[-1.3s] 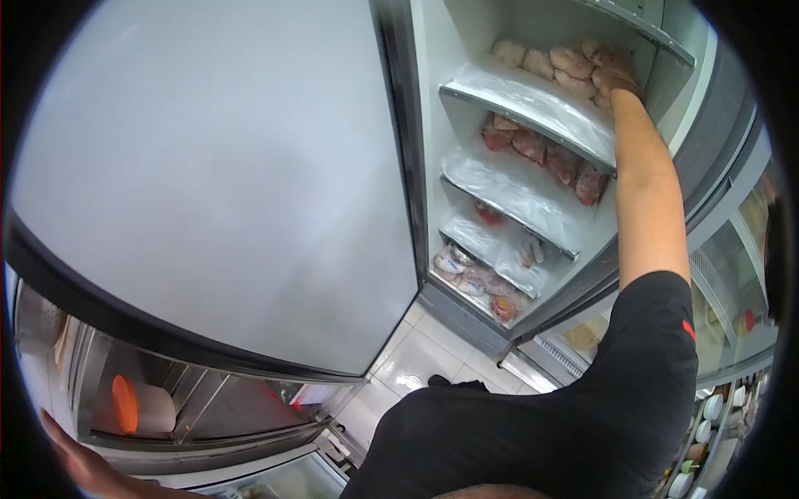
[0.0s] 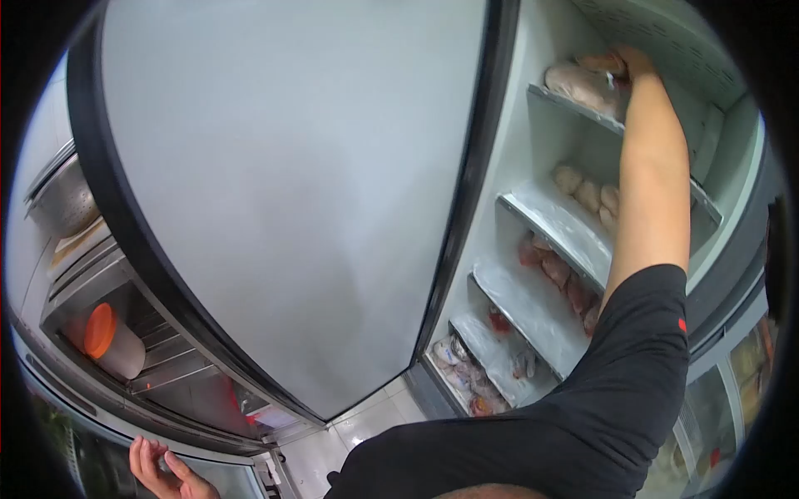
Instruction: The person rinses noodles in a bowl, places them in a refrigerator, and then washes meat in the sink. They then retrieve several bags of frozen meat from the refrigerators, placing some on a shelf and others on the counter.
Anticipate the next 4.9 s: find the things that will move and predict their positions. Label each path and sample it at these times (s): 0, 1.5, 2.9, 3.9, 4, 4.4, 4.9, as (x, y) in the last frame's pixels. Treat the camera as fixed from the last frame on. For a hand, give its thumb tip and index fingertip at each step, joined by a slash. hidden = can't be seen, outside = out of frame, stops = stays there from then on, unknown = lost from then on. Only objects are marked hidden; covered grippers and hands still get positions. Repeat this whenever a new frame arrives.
plastic-wrapped orange meat slab: (602, 64) (416, 312) outside hidden hidden hidden hidden
left hand: (163, 453)/(144, 439) (399, 346)/(406, 319) outside unknown
right hand: (603, 38)/(602, 48) (586, 74)/(589, 76) (612, 169)/(588, 166) unknown

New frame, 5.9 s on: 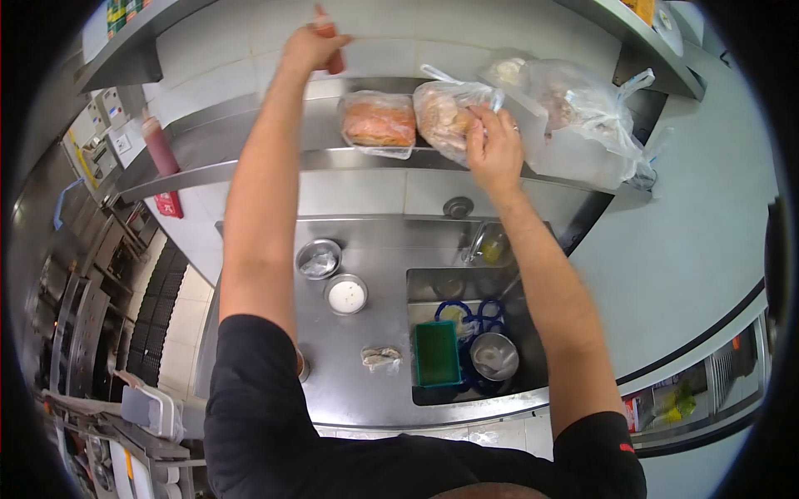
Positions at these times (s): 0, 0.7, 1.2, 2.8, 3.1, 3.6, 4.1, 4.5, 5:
orange sauce squeeze bottle: (330, 44) (471, 67) stops
left hand: (351, 41)/(326, 43) (478, 85)/(471, 88) (163, 123)/(125, 145) (523, 394)/(516, 369) (650, 438)/(667, 422) (681, 446)/(693, 433) (686, 469)/(695, 461) (673, 478)/(681, 471) (669, 483)/(676, 478)
right hand: (474, 124)/(475, 110) (478, 129)/(484, 116) (472, 124)/(474, 109) outside/(590, 498) outside unknown

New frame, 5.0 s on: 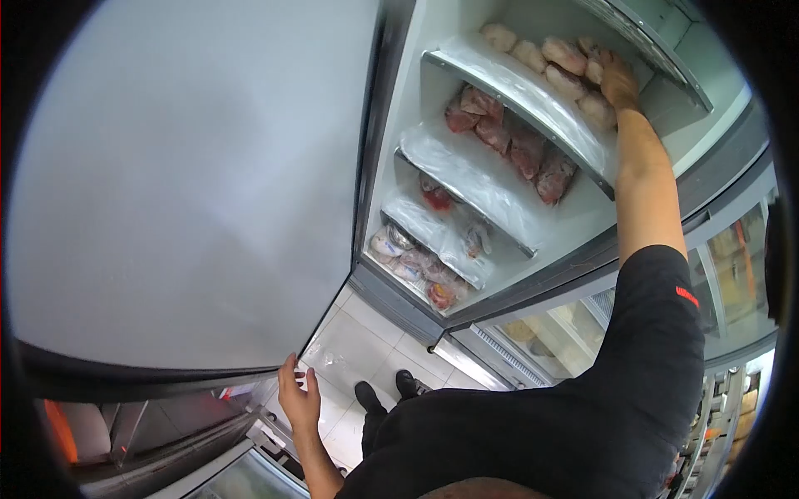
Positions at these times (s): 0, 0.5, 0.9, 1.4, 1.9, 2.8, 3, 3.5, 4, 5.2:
large bag of pink frozen chicken: (594, 60) (593, 63) (588, 93) (590, 98) (584, 96) outside outside hidden hidden hidden
bag of pink frozen chicken: (564, 55) (542, 65) (526, 69) (501, 54) (493, 32) outside outside hidden hidden hidden
left hand: (311, 371)/(294, 355) (300, 383)/(288, 368) (514, 221)/(500, 171) (530, 86)/(532, 48) (521, 48)/(477, 14) outside outside unknown
right hand: (608, 67)/(601, 49) (602, 77)/(608, 55) (615, 117)/(628, 85) (614, 148)/(629, 115) (610, 145)/(635, 130) outside outside unknown

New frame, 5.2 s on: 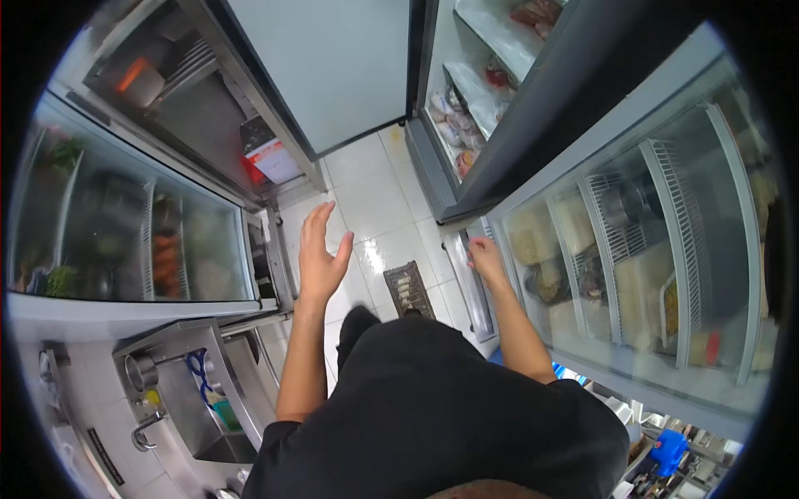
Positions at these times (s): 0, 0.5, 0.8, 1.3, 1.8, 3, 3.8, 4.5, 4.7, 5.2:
rounded bag of pale frozen meat: hidden (624, 14) (624, 14) (624, 14) hidden (631, 21) (623, 7) outside outside outside
left hand: (348, 236)/(332, 205) (359, 147)/(354, 137) (386, 57)/(387, 50) (430, 20)/(432, 13) outside outside outside outside outside outside
right hand: (470, 242)/(470, 240) (437, 176)/(439, 177) (443, 73)/(446, 73) (438, 86)/(446, 85) outside (632, 18)/(647, 19) (628, 15)/(642, 17) outside outside unknown

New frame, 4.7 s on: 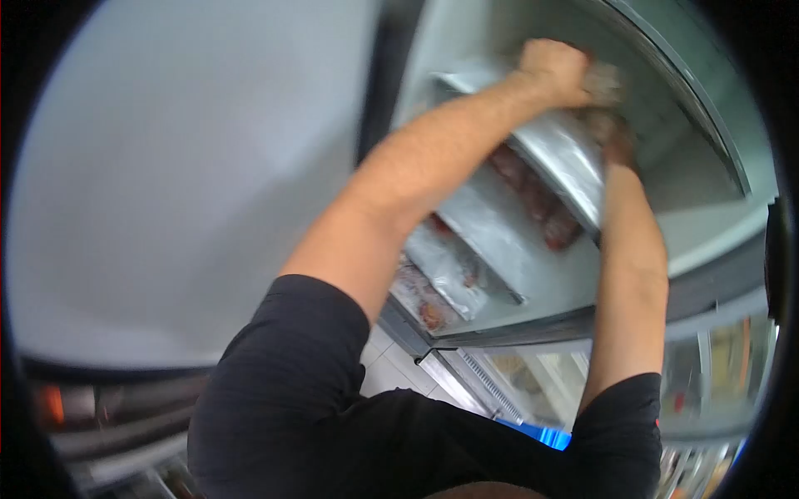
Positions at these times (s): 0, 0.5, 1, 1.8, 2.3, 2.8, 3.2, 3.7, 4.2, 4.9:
long bag of pale frozen meat: (592, 82) (308, 301) outside outside outside outside stops
rounded bag of pale frozen meat: (602, 125) (625, 99) (389, 446) outside outside stops
left hand: (584, 97)/(580, 65) (286, 315)/(310, 256) outside outside outside outside outside outside outside outside
right hand: (593, 118)/(601, 114) (649, 92)/(637, 70) (428, 423)/(385, 387) outside outside outside outside unknown

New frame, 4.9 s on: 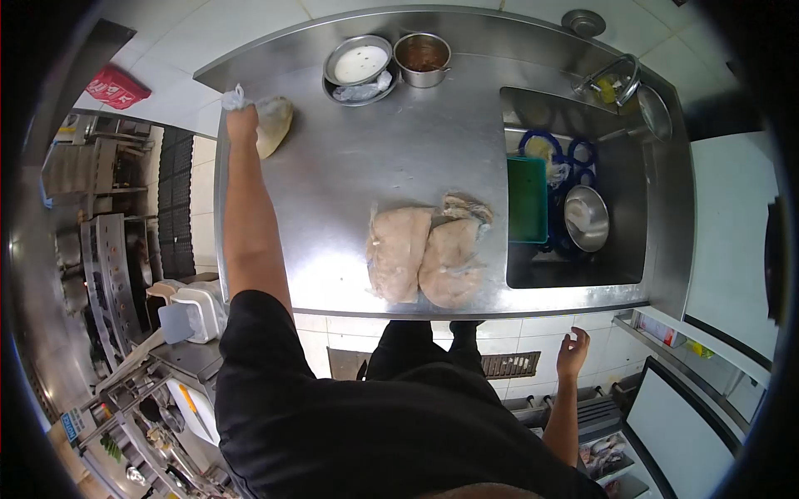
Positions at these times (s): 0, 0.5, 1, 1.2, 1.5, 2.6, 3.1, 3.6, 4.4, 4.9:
small knotted bag of greenish food: (268, 124) (311, 90) (585, 329) hidden hidden hidden hidden hidden hidden hidden
left hand: (252, 106)/(244, 109) (302, 64)/(301, 65) (590, 377)/(614, 359) (610, 396)/(630, 383) (627, 396)/(643, 382) (664, 451)/(668, 444) outside outside outside outside
right hand: (569, 336)/(574, 328) (557, 369)/(563, 363) (516, 425)/(521, 426) (526, 420)/(523, 422) (574, 422)/(570, 422) outside outside outside stops

